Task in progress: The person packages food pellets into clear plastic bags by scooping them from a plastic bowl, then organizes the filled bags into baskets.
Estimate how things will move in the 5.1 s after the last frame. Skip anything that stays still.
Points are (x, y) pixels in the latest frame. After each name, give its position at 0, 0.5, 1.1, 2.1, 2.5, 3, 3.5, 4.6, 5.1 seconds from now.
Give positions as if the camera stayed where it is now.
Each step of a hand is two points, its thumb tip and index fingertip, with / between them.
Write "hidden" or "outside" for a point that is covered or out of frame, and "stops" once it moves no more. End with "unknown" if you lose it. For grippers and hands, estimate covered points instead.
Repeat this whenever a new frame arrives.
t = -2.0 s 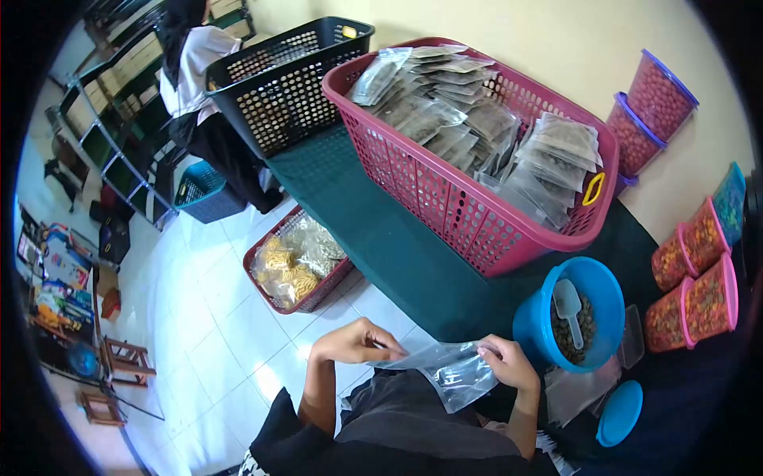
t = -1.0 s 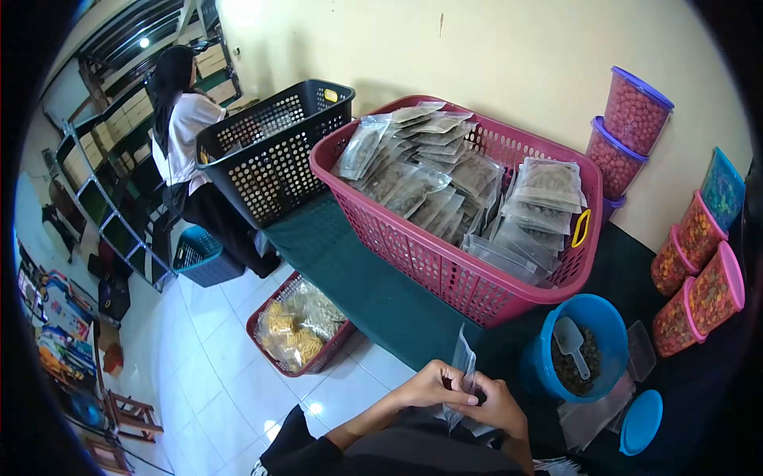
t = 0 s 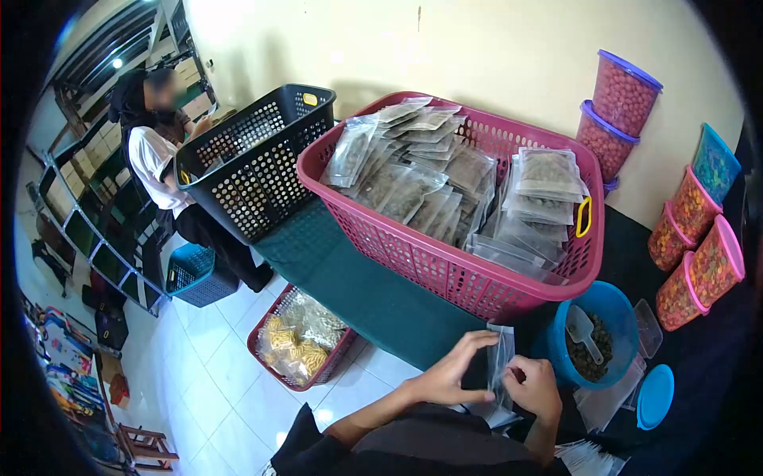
clear zip-top plastic bag: (498, 371) (534, 390) (547, 393) (511, 350) (524, 363) (569, 392) (579, 391) (562, 392) (557, 363)
translucent plastic scoop: (582, 328) (582, 328) (582, 328) (582, 328) (582, 323) (604, 311) (580, 323) (585, 336) (601, 325)
left hand: (487, 391)/(494, 342) (531, 427)/(543, 349) (539, 419)/(553, 362) (515, 386)/(511, 307) (526, 400)/(524, 318) (559, 422)/(573, 352) (576, 420)/(577, 352) (557, 422)/(570, 349) (552, 398)/(557, 323)
right hand: (507, 374)/(512, 375) (538, 390)/(542, 390) (546, 420)/(557, 399) (613, 316)/(617, 302) (586, 346)/(591, 331) (617, 315)/(614, 305) (594, 327)/(586, 314) (602, 336)/(599, 335) (617, 323)/(612, 326)

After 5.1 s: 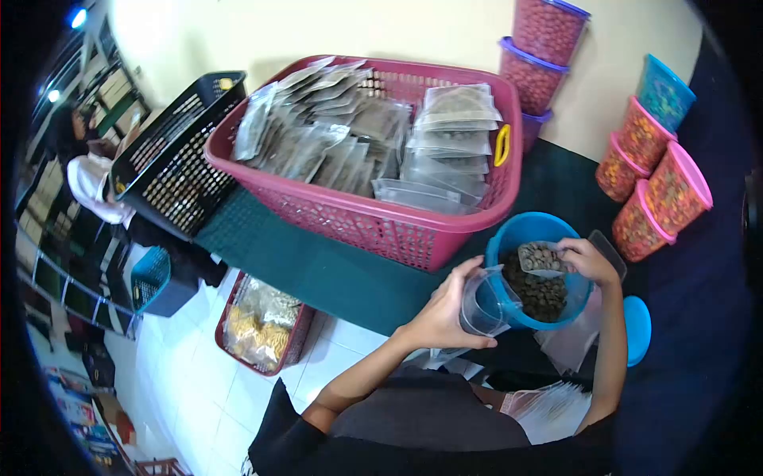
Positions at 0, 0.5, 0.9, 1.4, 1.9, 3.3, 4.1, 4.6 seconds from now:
clear zip-top plastic bag: (486, 305) (511, 291) (515, 286) (501, 310) (495, 303) (506, 288) (519, 307) (483, 301)
translucent plastic scoop: (542, 258) (547, 264) (526, 277) (561, 250) (563, 282) (554, 261) (529, 289) (555, 252)
left hand: (490, 344)/(479, 259) (521, 324)/(499, 245) (535, 321)/(506, 244) (505, 351)/(491, 265) (486, 342)/(499, 259) (509, 330)/(496, 246) (537, 338)/(506, 262) (471, 335)/(475, 242)
right hand: (562, 255)/(557, 258) (570, 247)/(570, 249) (551, 270)/(555, 266) (572, 245)/(573, 248) (574, 280)/(575, 285) (573, 257)/(570, 261) (556, 292)/(561, 291) (570, 250)/(569, 249)

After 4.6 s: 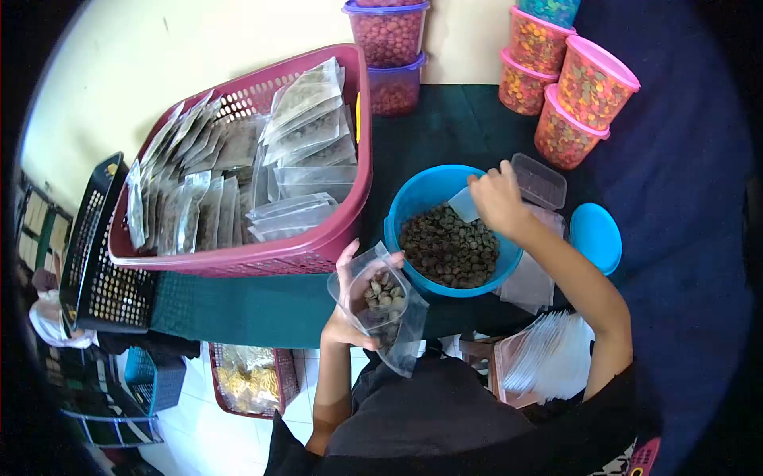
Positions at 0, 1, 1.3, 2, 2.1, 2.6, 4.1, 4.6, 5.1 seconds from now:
clear zip-top plastic bag: (381, 305) (380, 295) (374, 296) (410, 278) (417, 283) (427, 290) (433, 273) (404, 320) (381, 355)
translucent plastic scoop: (466, 203) (446, 262) (451, 261) (457, 216) (453, 228) (441, 245) (470, 238) stops
left hand: (377, 349)/(354, 241) (338, 301)/(386, 233) (340, 309)/(385, 236) (439, 311)/(386, 237) (450, 308)/(389, 239) (467, 312)/(392, 251) (425, 336)/(347, 257) (363, 349)/(378, 318) (342, 384)/(365, 352)
right hand: (482, 196)/(481, 194) (468, 265)/(462, 253) (467, 252)/(470, 253) (473, 192)/(482, 195) (467, 203)/(477, 200) (452, 232)/(464, 219) (417, 325)/(445, 276) (405, 362)/(401, 325) (426, 444)/(399, 367)

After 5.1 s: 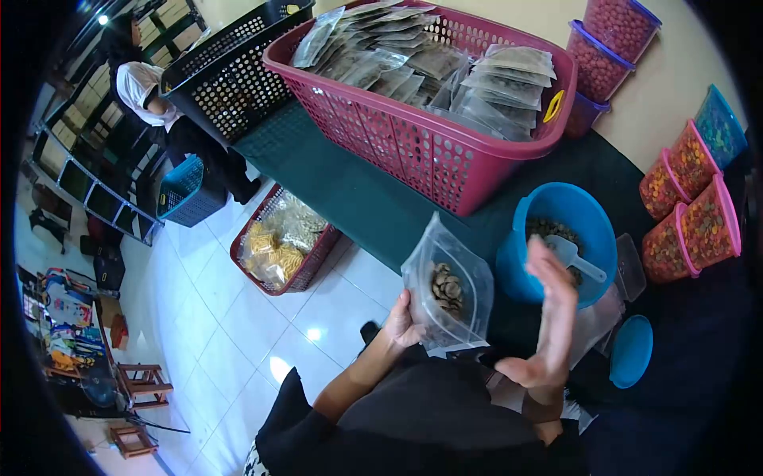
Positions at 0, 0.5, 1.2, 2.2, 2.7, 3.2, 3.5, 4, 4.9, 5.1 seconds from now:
clear zip-top plastic bag: (448, 289) (369, 291) (354, 273) (425, 280) (499, 268) (514, 253) (503, 238) (502, 244) (516, 289) (527, 287)
left hand: (398, 288)/(435, 279) (329, 277)/(371, 275) (321, 286)/(350, 263) (399, 311)/(419, 281) (466, 297)/(479, 274) (434, 269)/(482, 251) (472, 264)/(487, 243) (477, 263)/(493, 248) (508, 290)/(515, 282) (521, 280)/(526, 276)
right hand: (485, 363)/(536, 263) (318, 380)/(324, 275) (381, 313)/(387, 303) (407, 306)/(446, 279) (469, 301)/(496, 271) (509, 287)/(520, 251) (489, 262)/(511, 235) (478, 290)/(512, 280) (503, 321)/(520, 306) (525, 313)/(533, 298)

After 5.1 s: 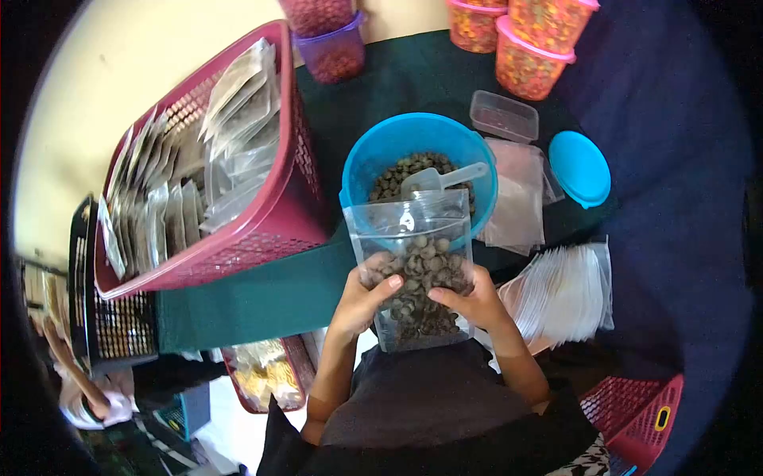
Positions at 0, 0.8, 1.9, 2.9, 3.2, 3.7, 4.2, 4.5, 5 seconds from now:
clear zip-top plastic bag: (412, 270) (404, 277) (333, 302) (397, 351) (429, 363) (452, 367) (411, 372) (378, 361) (353, 369)
left hand: (397, 278)/(404, 259) (411, 327)/(397, 296) (288, 282)/(298, 277) (336, 357)/(335, 351) (379, 381)/(372, 373) (425, 388)/(413, 373) (391, 392)/(380, 380) (362, 369)/(358, 359) (344, 378)/(337, 367)
right hand: (431, 295)/(430, 268) (426, 310)/(414, 275) (371, 269)/(368, 255) (474, 322)/(451, 317) (501, 318)/(484, 316) (490, 345)/(490, 340) (452, 354)/(450, 350) (403, 361)/(395, 352) (371, 368)/(368, 366)

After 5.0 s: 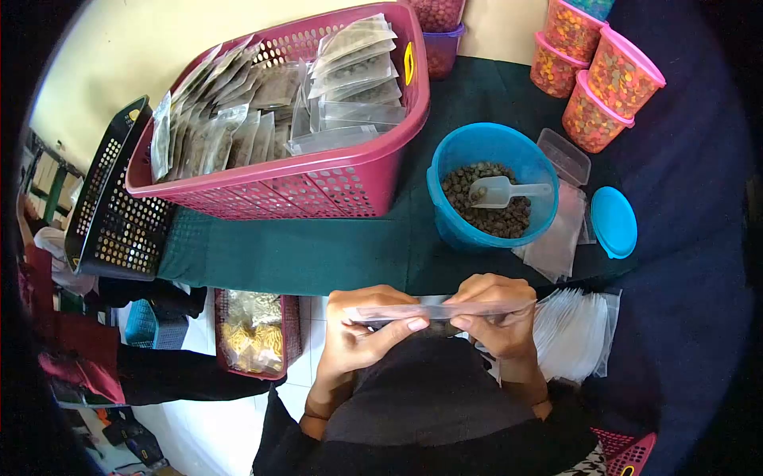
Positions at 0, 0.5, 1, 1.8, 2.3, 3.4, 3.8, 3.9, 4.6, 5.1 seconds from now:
clear zip-top plastic bag: (436, 313) (487, 323) (527, 337) (427, 349) (309, 334) (483, 77) (317, 34) (307, 36) (319, 107) (312, 110)
left hand: (422, 323)/(421, 309) (472, 374)/(494, 325) (525, 367)/(534, 340) (377, 352)/(373, 351) (292, 394)/(288, 351) (241, 283)/(241, 267) (250, 251)/(254, 237) (255, 247)/(261, 235) (243, 251)/(258, 235) (218, 255)/(239, 235)
right hand: (455, 315)/(455, 311) (487, 332)/(506, 304) (527, 342)/(536, 321) (463, 357)/(468, 333) (321, 382)/(318, 354) (542, 160)/(542, 109) (331, 49)/(342, 20) (313, 51)/(322, 26) (333, 98)/(320, 94) (325, 104)/(314, 96)

